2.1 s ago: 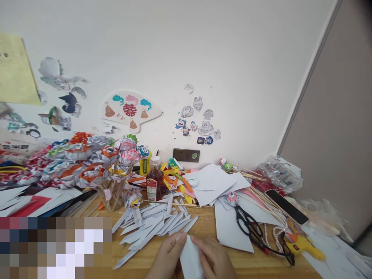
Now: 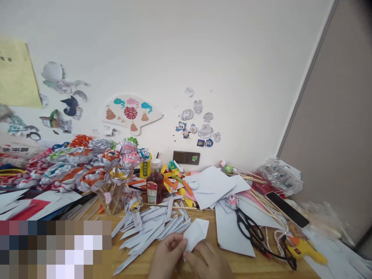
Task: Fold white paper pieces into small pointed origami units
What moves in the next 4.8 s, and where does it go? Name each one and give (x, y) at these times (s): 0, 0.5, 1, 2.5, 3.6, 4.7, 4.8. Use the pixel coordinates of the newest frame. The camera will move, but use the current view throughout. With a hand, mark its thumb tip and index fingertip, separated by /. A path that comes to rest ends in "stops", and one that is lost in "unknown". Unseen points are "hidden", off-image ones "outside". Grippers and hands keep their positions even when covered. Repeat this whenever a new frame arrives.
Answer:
folded white paper piece: (195, 235) (197, 232) (197, 233) (198, 238) (200, 248) (196, 246) (196, 246)
left hand: (189, 238)/(185, 244) (196, 246)/(190, 244) (202, 257)/(197, 252) (201, 258)/(197, 252) (195, 244)/(189, 253) (189, 237)/(191, 236) (189, 237)/(192, 235)
right hand: (195, 257)/(186, 254) (199, 250)/(199, 253) (200, 249)/(199, 251) (196, 256)/(194, 246) (207, 236)/(208, 240) (206, 240)/(201, 236) (206, 239)/(201, 238)

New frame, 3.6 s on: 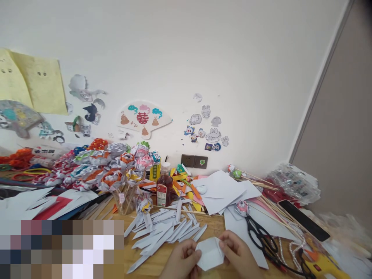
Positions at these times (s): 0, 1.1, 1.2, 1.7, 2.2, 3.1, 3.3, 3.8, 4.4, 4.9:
folded white paper piece: (210, 253) (206, 250) (206, 250) (205, 251) (207, 256) (205, 265) (206, 268) (207, 268) (209, 276) (209, 272)
left hand: (205, 249)/(199, 257) (200, 241)/(201, 240) (199, 241)/(202, 239) (198, 238)/(200, 239) (202, 243)/(201, 248) (207, 256)/(204, 266) (209, 257)/(203, 268) (208, 256)/(201, 265) (212, 267)/outside (209, 260)/(200, 273)
right hand: (218, 241)/(218, 246) (216, 245)/(210, 242) (216, 244)/(211, 243) (215, 245)/(210, 246) (215, 247)/(208, 242) (209, 258)/(206, 259) (207, 258)/(206, 263) (209, 256)/(208, 265) (208, 266)/(205, 273) (211, 258)/(209, 266)

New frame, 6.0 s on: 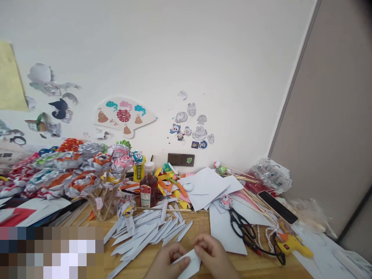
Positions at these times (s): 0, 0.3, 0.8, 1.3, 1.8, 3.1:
left hand: (194, 256)/(186, 262) (192, 257)/(183, 269) (193, 257)/(184, 271) (194, 260)/(184, 264) (193, 264)/(186, 265) (190, 256)/(187, 273)
right hand: (194, 248)/(193, 247) (192, 259)/(191, 261) (193, 257)/(193, 265) (193, 250)/(197, 263) (194, 259)/(193, 261) (193, 254)/(194, 265)

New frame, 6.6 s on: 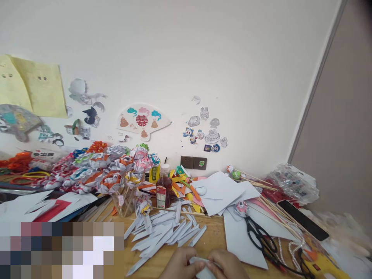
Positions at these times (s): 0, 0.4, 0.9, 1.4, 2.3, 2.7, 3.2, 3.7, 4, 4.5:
folded white paper piece: (204, 270) (206, 269) (206, 260) (204, 249) (199, 277) (199, 278) (204, 262) (205, 259) stops
left hand: (208, 258)/(199, 270) (207, 252)/(203, 274) (205, 247)/(202, 264) (201, 240)/(200, 254) (211, 261)/(197, 267) (211, 259)/(196, 269) (204, 249)/(200, 263) (204, 249)/(198, 258) (202, 243)/(197, 259) (203, 248)/(198, 254)

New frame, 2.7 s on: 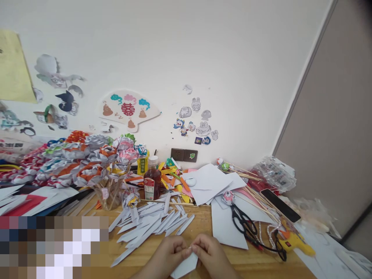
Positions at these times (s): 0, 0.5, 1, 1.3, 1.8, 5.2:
folded white paper piece: (185, 265) (190, 250) (192, 247) (191, 248) (191, 247) hidden
left hand: (197, 248)/(183, 258) (191, 239)/(186, 252) (191, 239)/(185, 247) (189, 234)/(184, 249) (190, 238)/(185, 243) unknown
right hand: (191, 246)/(192, 254) (198, 232)/(201, 243) (198, 239)/(200, 247) stops

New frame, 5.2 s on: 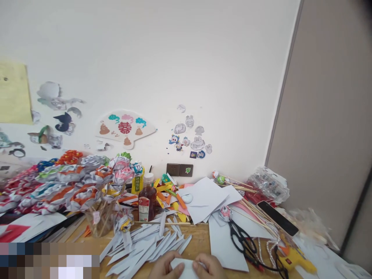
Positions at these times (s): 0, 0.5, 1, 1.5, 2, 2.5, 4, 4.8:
folded white paper piece: hidden hidden (188, 274) (187, 267) (185, 258) (187, 263) (186, 266) (189, 270)

